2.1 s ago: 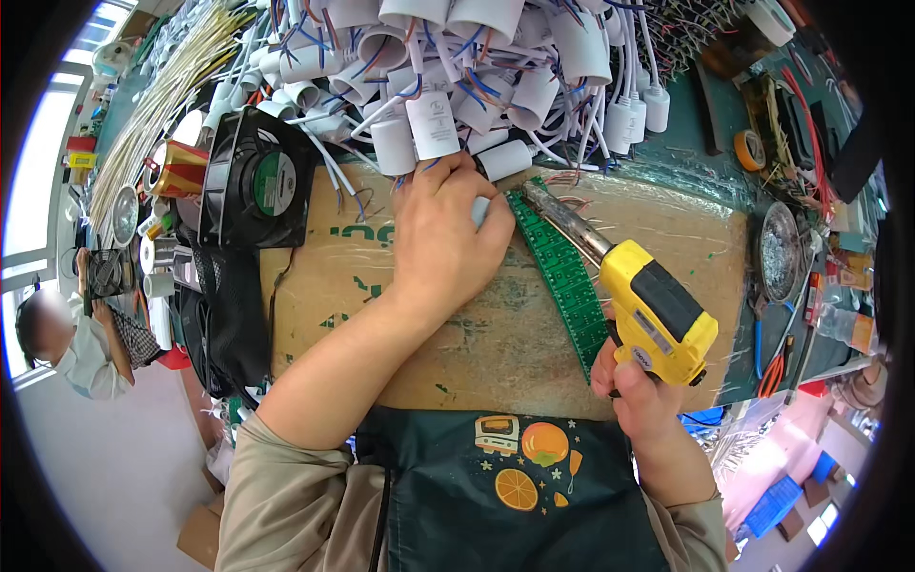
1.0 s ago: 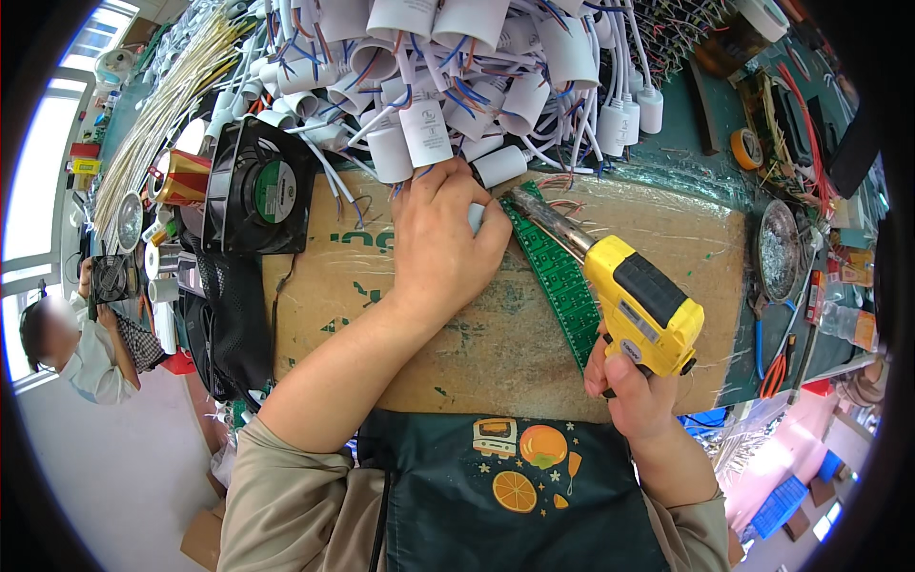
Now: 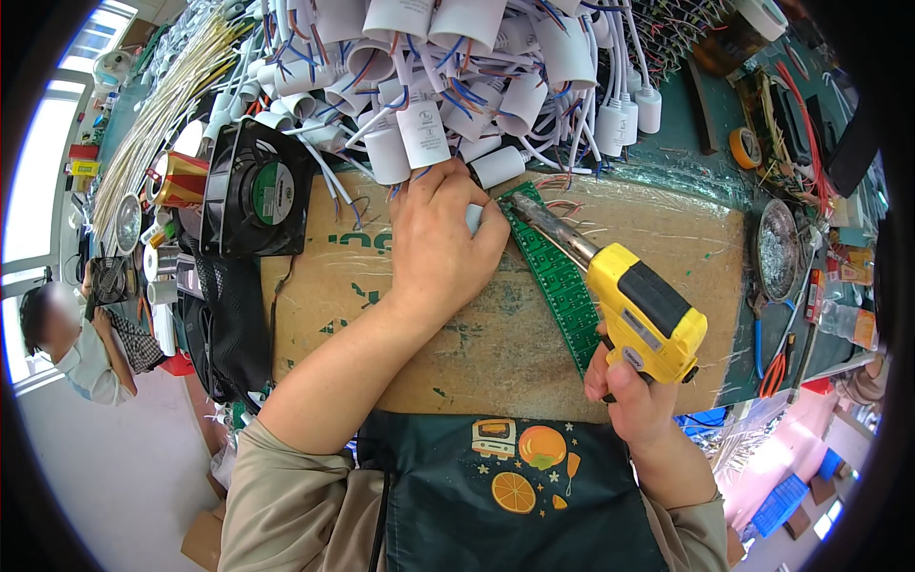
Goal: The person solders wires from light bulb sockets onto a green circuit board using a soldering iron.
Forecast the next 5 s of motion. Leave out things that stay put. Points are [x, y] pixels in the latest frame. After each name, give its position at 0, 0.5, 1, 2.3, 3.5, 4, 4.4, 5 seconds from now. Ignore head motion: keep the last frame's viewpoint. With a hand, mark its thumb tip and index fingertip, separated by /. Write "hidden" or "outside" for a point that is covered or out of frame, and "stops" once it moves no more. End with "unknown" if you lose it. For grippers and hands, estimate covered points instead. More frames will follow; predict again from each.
yellow soldering gun: [636, 305] [641, 304] [637, 304] [773, 346] [706, 343] [705, 341] [711, 352] [710, 357]
white bulb socket with cable: hidden hidden hidden hidden hidden hidden [373, 54] [467, 239]
right hand: [606, 366]/[602, 321] [613, 369]/[607, 315] [606, 367]/[603, 320] [741, 387]/[733, 329] [674, 386]/[675, 326] [670, 384]/[672, 325] [669, 393]/[671, 335] [675, 402]/[672, 331]

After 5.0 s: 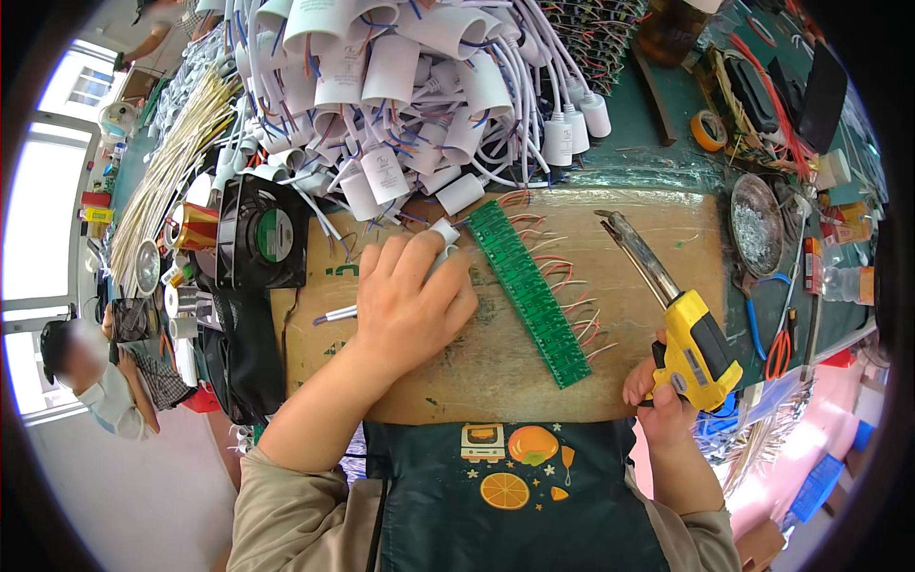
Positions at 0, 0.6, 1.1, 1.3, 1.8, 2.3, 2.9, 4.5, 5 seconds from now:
yellow soldering gun: [695, 343] [653, 333] [632, 341] [635, 348] [634, 342] [617, 347] [619, 341] [619, 338] [628, 342]
right hand: [660, 392]/[655, 324] [625, 402]/[600, 328] [602, 404]/[582, 334] [608, 413]/[589, 343] [604, 408]/[593, 390] [584, 406]/[585, 391] [584, 404]/[589, 350] [586, 400]/[587, 363] [594, 402]/[588, 376]

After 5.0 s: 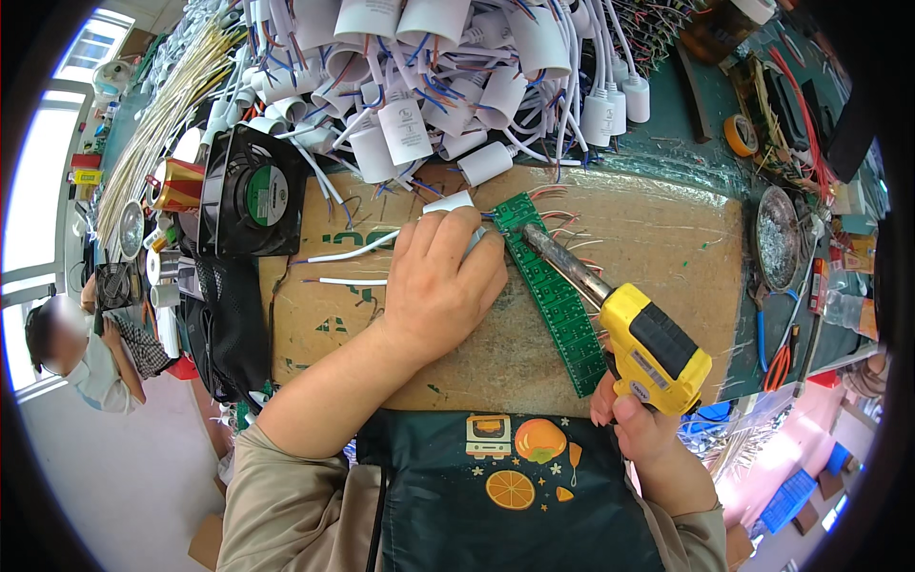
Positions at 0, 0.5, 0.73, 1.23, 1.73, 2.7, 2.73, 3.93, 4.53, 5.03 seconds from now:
yellow soldering gun: [648, 342] [642, 340] [641, 339] [645, 344] [651, 343] [680, 342] [688, 344] [700, 345] [709, 347] [707, 349]
white bulb socket with cable: hidden hidden hidden hidden hidden hidden hidden [412, 132] [481, 331] [481, 331]
right hand: [608, 402]/[602, 372] [605, 404]/[606, 347] [603, 404]/[605, 352] [607, 403]/[602, 364] [612, 402]/[606, 358] [638, 403]/[629, 347] [649, 404]/[639, 338] [665, 390]/[658, 329] [671, 397]/[662, 326] [669, 402]/[660, 329]

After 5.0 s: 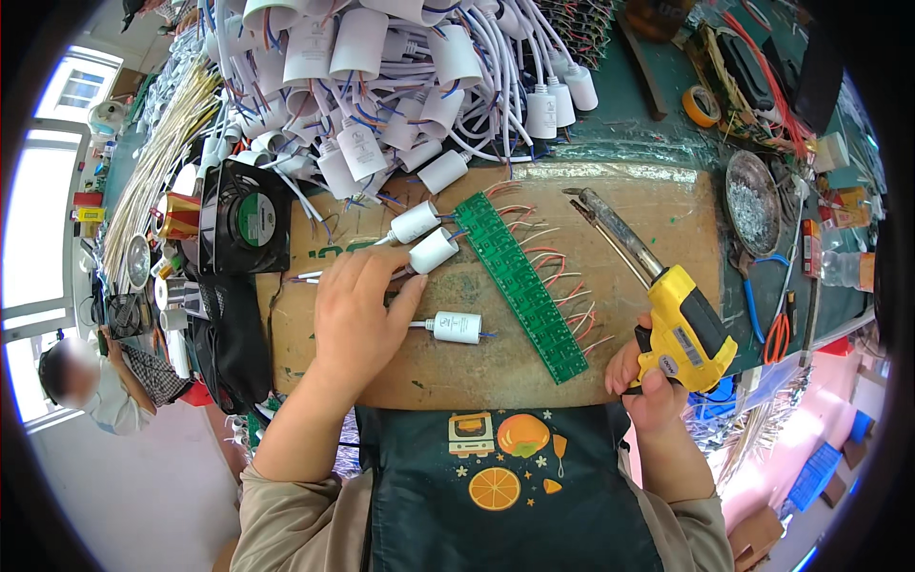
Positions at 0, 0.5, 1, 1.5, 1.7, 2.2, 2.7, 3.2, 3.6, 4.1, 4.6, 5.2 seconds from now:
yellow soldering gun: [686, 322] [683, 328] [645, 333] [636, 339] [640, 339] [657, 337] [669, 336] [656, 339] [634, 341] [627, 334] stops
white bulb socket with cable: [433, 250] [433, 250] [433, 250] [442, 238] [439, 213] [430, 217] stops
white bulb socket with cable: [456, 327] [463, 325] [449, 303] [449, 303] [449, 303] [449, 303] [446, 262] stops
left hand: [414, 281]/[404, 262] [471, 361]/[483, 323] [443, 307]/[434, 276] [405, 270]/[413, 249] [405, 229]/[411, 211] [451, 319]/[449, 286] [449, 286]/[469, 251] [454, 280]/[474, 248] [457, 286]/[475, 251] unknown
right hand: [650, 379]/[637, 309] [646, 390]/[633, 314] [614, 400]/[590, 322] [588, 410]/[582, 332] [593, 409]/[586, 331] [623, 410]/[601, 323] [636, 401]/[617, 321] [626, 406]/[605, 338] [602, 409]/[593, 381] [593, 396]/[591, 354] [599, 391]/[593, 358] [599, 393]/[594, 342]

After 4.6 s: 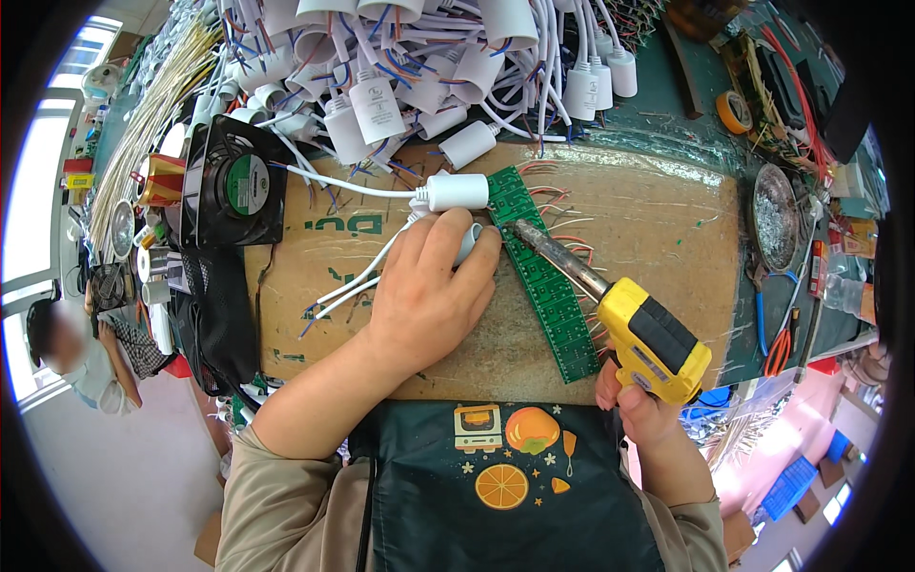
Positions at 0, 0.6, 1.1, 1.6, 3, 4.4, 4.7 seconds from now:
yellow soldering gun: [646, 336] [647, 331] [655, 334] [775, 346] [647, 351] [636, 330] [641, 331]
right hand: [613, 394]/[606, 357] [613, 396]/[607, 340] [626, 402]/[610, 326] [743, 389]/[736, 317] [606, 410]/[603, 396] [598, 387]/[598, 355] [604, 395]/[604, 333]

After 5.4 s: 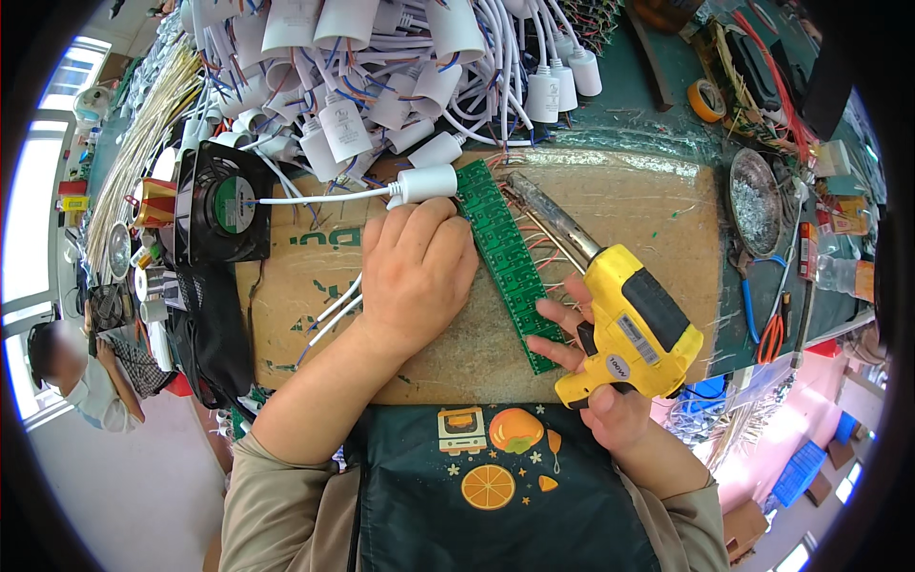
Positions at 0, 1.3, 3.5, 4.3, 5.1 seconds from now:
yellow soldering gun: [633, 315] [678, 321] [672, 321] [643, 347] [630, 346]
green circuit board strip: [509, 265] [521, 279] stops
white bulb socket with cable: [427, 183] [472, 186] stops
left hand: [459, 235]/[464, 229] [463, 227]/[485, 204] unknown
right hand: [599, 399]/[585, 289] [642, 382]/[632, 298] [628, 380]/[624, 304] [608, 409]/[595, 382] [592, 405]/[589, 354]

